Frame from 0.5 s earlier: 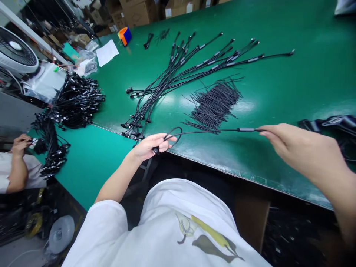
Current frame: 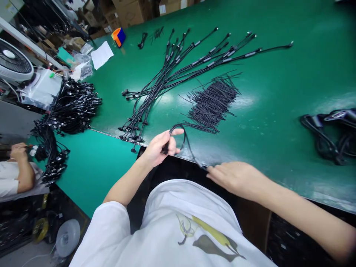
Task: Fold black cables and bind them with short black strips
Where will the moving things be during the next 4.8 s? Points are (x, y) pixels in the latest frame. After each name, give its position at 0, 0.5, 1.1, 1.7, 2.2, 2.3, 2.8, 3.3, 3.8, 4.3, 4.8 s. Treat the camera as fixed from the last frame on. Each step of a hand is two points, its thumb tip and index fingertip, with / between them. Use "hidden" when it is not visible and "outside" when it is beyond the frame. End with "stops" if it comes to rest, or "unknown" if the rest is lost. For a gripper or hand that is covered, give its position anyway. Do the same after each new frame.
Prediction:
black cable: (185, 137) (197, 142) (199, 158) (200, 161) (204, 156) (205, 155) (202, 157) (205, 161) (212, 170) (213, 164) (207, 172)
left hand: (173, 132)/(183, 135) (193, 146)/(190, 155) (206, 178)/(201, 165) (202, 177)/(202, 170) (214, 178)/(208, 173) (213, 177)/(209, 169) (203, 168)/(198, 172) (200, 169)/(205, 166) (216, 181)/(216, 180) (218, 160)/(221, 174) (215, 167)/(213, 179)
right hand: (211, 171)/(216, 174) (200, 144)/(199, 140) (208, 145)/(202, 147) (198, 158)/(198, 148) (204, 154)/(203, 147) (208, 148)/(207, 145) (216, 148)/(212, 148) (205, 148)/(208, 146) (207, 141)/(209, 137) (209, 131)/(205, 133) (211, 169)/(208, 168)

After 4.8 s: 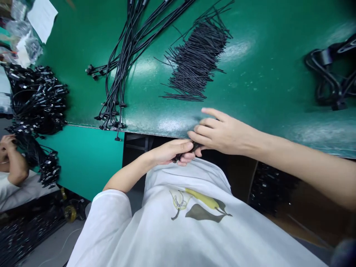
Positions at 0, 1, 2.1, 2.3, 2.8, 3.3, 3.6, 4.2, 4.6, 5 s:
black cable: (190, 149) (191, 157) (193, 118) (179, 106) (188, 115) (189, 125) (193, 128) (186, 121) (194, 127) (193, 136)
short black twist tie: hidden hidden hidden (219, 70) (179, 121) (180, 124) (181, 126) (183, 130) (191, 136) (194, 138)
left hand: (196, 144)/(197, 155) (199, 165)/(193, 166) (188, 126)/(187, 134) (181, 112)/(179, 121) (185, 122)/(193, 116) (184, 136)/(192, 127) (185, 139)/(187, 123) (182, 129)/(187, 127) (185, 143)/(195, 151) (196, 159)/(205, 162)
right hand: (195, 145)/(193, 144) (194, 158)/(205, 150) (215, 93)/(216, 93) (224, 74)/(229, 74) (194, 129)/(191, 129) (183, 147)/(182, 143) (187, 146)/(185, 141) (186, 133)/(191, 140) (193, 136)/(199, 144) (192, 135)/(200, 144)

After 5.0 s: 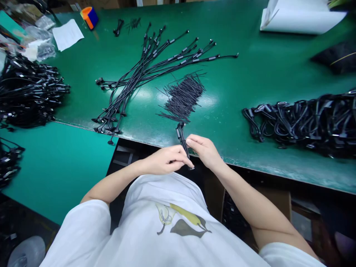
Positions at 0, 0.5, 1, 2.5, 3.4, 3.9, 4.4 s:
black cable: (184, 143) (178, 141) (180, 143) (298, 118) hidden hidden hidden
black cable: hidden hidden hidden hidden hidden (136, 68) (149, 127)
left hand: (186, 160)/(191, 164) (180, 143)/(188, 140) (188, 152)/(191, 144) (131, 117)/(130, 107) (113, 108)/(114, 109) (98, 116)/(101, 121) (141, 119)/(152, 120)
right hand: (184, 141)/(187, 151) (179, 145)/(184, 154) (180, 144)/(181, 135) (284, 118)/(293, 109) (145, 105)/(143, 104) (161, 38)/(164, 40) unknown

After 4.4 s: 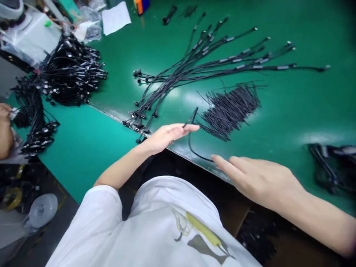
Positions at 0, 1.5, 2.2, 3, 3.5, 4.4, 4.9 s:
black cable: (190, 139) (219, 157) (211, 160) (220, 182) (230, 166) (216, 150) (210, 140)
left hand: (186, 129)/(195, 132) (228, 167)/(217, 168) (209, 178)/(202, 158) (224, 179)/(223, 189) (226, 167)/(219, 177) (214, 149)/(210, 160) (208, 141)/(205, 151)

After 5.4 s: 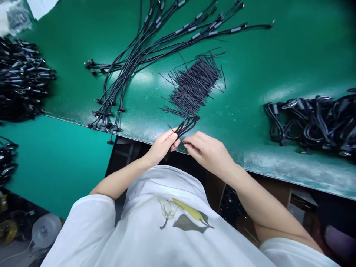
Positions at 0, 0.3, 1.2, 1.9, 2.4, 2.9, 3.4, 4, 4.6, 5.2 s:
black cable: (184, 129) (193, 133) (180, 149) (177, 152) (179, 149) (192, 144) (185, 153) (187, 144) (186, 135) (185, 136)
short black twist tie: (176, 133) hidden hidden hidden hidden hidden (186, 154) (188, 146) hidden hidden
left hand: (180, 133)/(186, 128) (180, 144)/(187, 143) (180, 151)/(187, 152) (178, 151)/(178, 157) (180, 145)/(182, 150) (184, 146)/(187, 151) (183, 161)/(189, 166) (188, 155)/(183, 163) (190, 148)/(196, 137) (184, 126)/(180, 133)
right hand: (186, 145)/(184, 147) (183, 148)/(181, 147) (186, 154)/(190, 158) (182, 153)/(187, 155) (184, 146)/(187, 150) (190, 139)/(191, 146) (187, 152)/(190, 159) (191, 144)/(195, 152) (190, 144)/(187, 135) (199, 143)/(188, 134)

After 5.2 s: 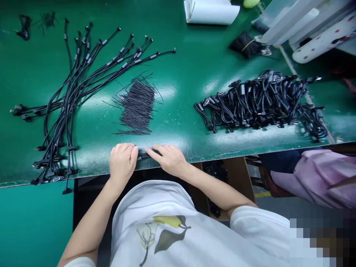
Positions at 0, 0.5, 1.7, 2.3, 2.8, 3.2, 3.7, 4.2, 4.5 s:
black cable: hidden hidden hidden hidden hidden (67, 76) (79, 120) (98, 141) (125, 158)
left hand: (136, 147)/(137, 153) (143, 145)/(141, 147) (71, 170)/(64, 164) (56, 140)/(60, 135) (57, 138)/(64, 135) (65, 133)/(63, 123) (45, 189)/(61, 172) (30, 171)/(53, 168) (111, 175)/(126, 174)

